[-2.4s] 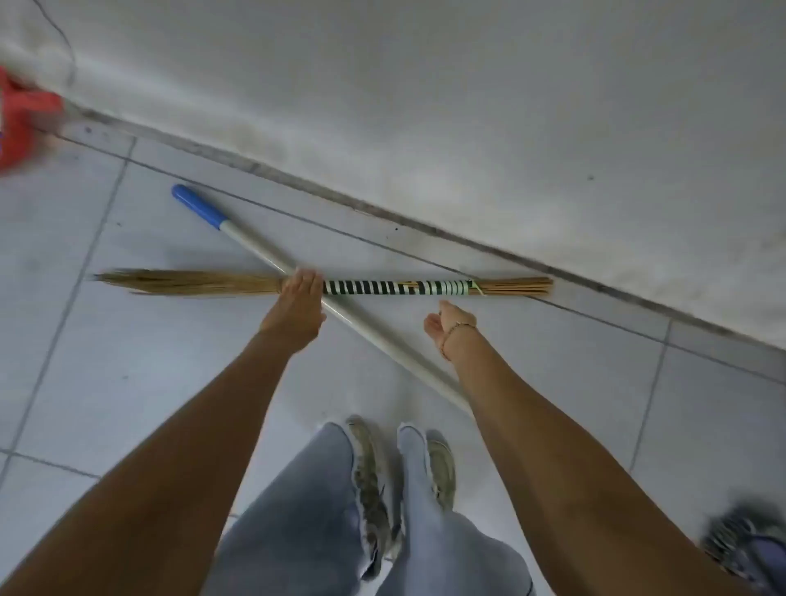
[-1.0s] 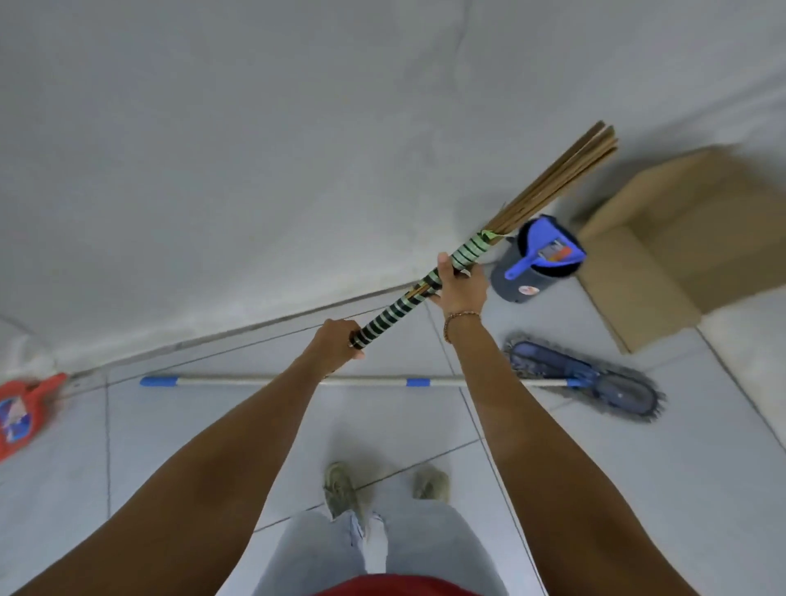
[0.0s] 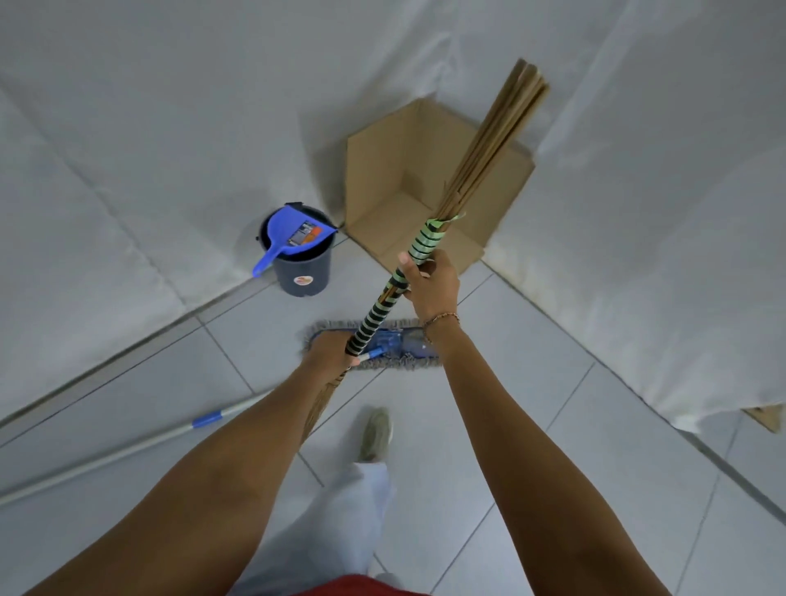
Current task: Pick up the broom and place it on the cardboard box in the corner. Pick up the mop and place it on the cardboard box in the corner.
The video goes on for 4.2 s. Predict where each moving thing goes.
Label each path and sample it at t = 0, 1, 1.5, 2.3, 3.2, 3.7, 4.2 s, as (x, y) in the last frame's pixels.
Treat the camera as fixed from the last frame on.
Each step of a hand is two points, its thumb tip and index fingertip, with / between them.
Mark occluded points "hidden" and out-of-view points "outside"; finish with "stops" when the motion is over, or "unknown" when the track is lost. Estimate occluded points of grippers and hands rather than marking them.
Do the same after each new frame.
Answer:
straw broom with striped handle: (360, 340) (471, 183) (453, 158) (416, 160) (407, 158) stops
left hand: (362, 359)/(356, 348) (496, 166)/(488, 166) (485, 127)/(474, 133) (422, 124)/(410, 117) (443, 149)/(428, 149) (520, 185)/(501, 191) (504, 251)/(496, 258)
right hand: (398, 252)/(411, 258) (522, 75)/(525, 81) (504, 49)/(502, 51) (435, 83)/(436, 83) (468, 138)/(461, 139) (547, 164)/(551, 170) (541, 219)/(553, 219)

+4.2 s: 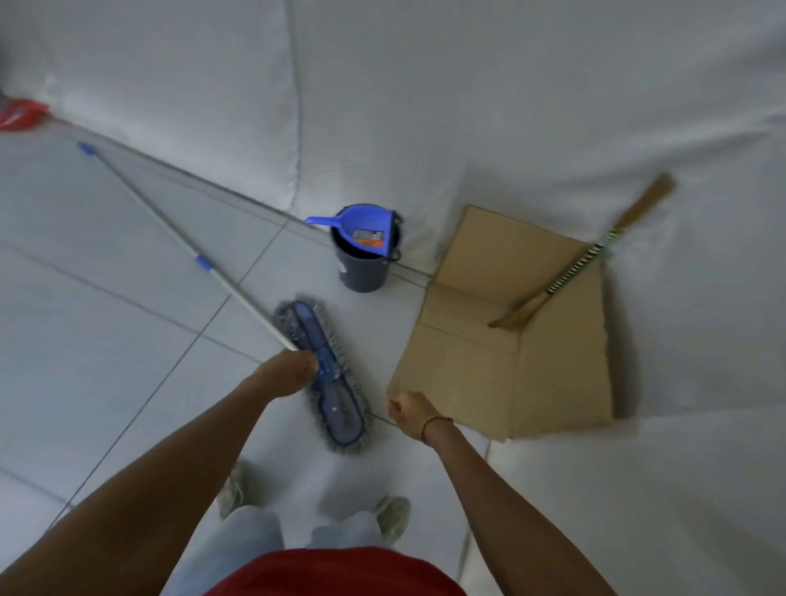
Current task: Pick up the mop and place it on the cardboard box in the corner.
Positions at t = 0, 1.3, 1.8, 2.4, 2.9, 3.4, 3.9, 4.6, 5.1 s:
blue flat mop with long pole: (205, 263) (205, 263) (205, 263) (206, 269) (199, 278) (170, 136) (171, 64) (202, 72) (278, 139)
left hand: (308, 367)/(309, 369) (6, 156)/(14, 162) (31, 135)/(22, 128) (130, 209)/(128, 215) (131, 204)/(141, 214) outside outside outside outside
right hand: (391, 404)/(397, 420) (122, 198)/(123, 210) (117, 159)/(119, 170) (178, 237)/(189, 239) (175, 256)/(184, 257) (144, 117)/(156, 117) (139, 45)/(154, 48) (174, 47)/(182, 48) (253, 116)/(255, 120)

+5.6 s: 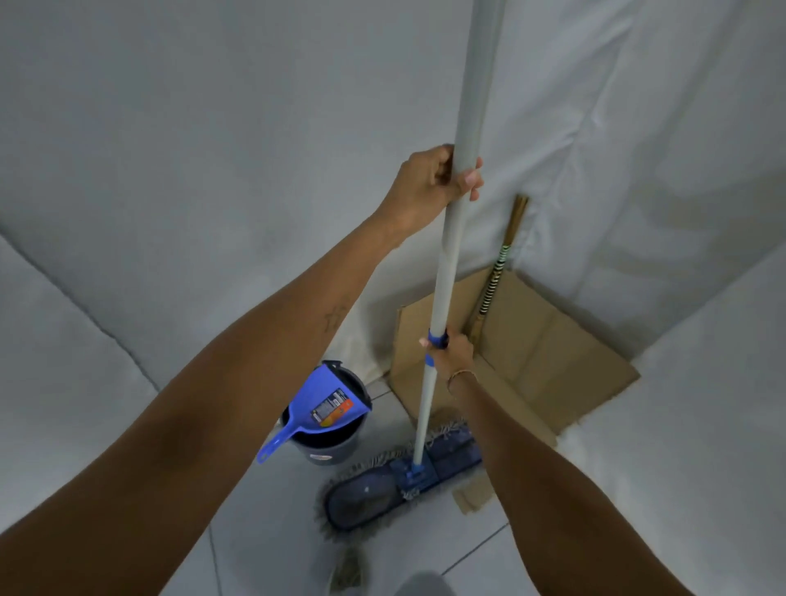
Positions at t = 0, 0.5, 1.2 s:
blue flat mop with long pole: (437, 340) (535, 274) (519, 248)
left hand: (476, 175)/(472, 171) (568, 164)/(563, 161) (528, 152)/(518, 152)
right hand: (424, 340)/(432, 337) (497, 294)/(501, 294) (487, 273)/(489, 272)

